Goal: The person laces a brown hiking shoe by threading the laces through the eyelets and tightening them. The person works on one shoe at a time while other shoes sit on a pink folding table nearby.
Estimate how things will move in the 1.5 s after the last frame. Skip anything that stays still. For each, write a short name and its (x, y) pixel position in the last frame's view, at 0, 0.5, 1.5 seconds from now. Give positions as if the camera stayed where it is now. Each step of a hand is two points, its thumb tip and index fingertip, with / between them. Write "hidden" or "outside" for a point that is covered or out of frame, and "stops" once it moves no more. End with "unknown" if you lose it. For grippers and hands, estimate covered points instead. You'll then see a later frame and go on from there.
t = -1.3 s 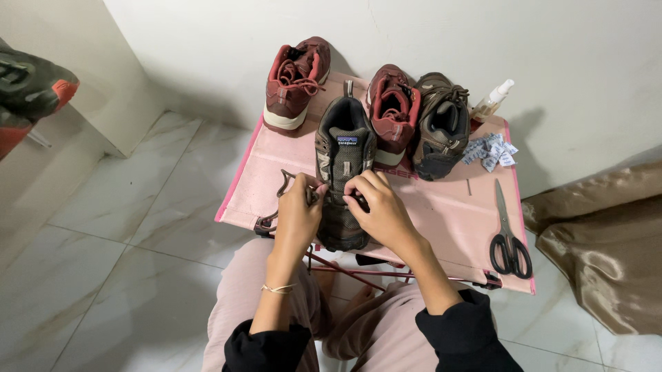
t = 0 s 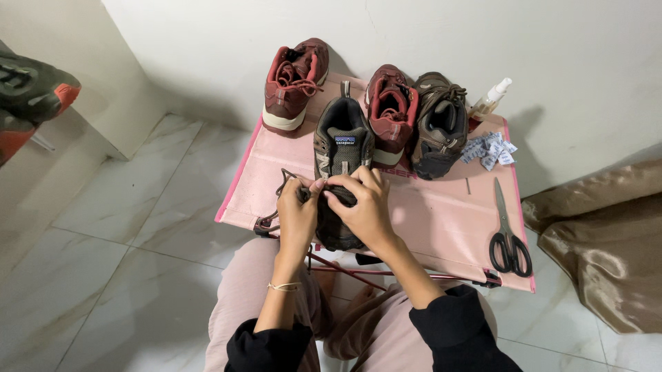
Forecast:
brown shoelace: (280, 192) (279, 193) (299, 188)
left hand: (322, 179)/(316, 188) (317, 177)/(312, 186) (293, 171)/(278, 156)
right hand: (327, 193)/(330, 184) (327, 192)/(328, 188) (328, 213)/(318, 206)

